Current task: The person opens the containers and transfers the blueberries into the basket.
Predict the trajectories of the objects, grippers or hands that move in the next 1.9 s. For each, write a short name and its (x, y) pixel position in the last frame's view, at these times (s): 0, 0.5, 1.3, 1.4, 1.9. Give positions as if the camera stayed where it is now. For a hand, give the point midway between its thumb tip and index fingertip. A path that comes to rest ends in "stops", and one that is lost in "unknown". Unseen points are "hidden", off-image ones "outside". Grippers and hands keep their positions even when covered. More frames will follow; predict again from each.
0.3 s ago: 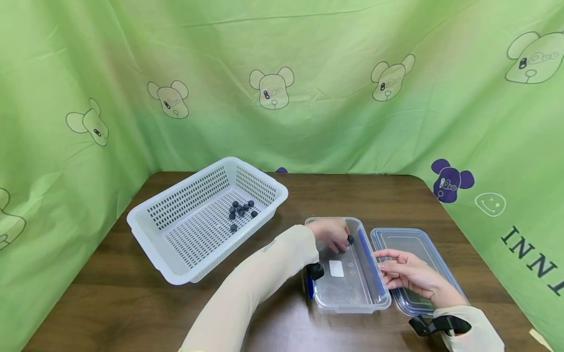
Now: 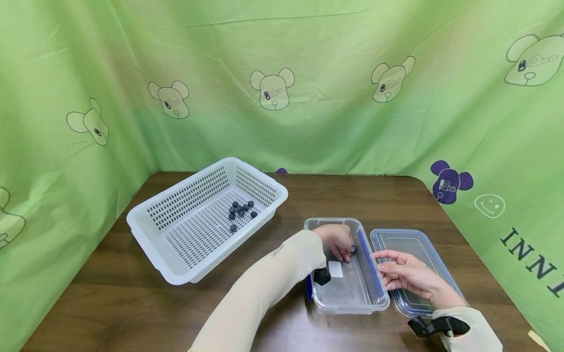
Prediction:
dark blueberry: (352, 248) (355, 247) (301, 203) (288, 197) hidden
left hand: (366, 252) (368, 251) (314, 206) (302, 200) unknown

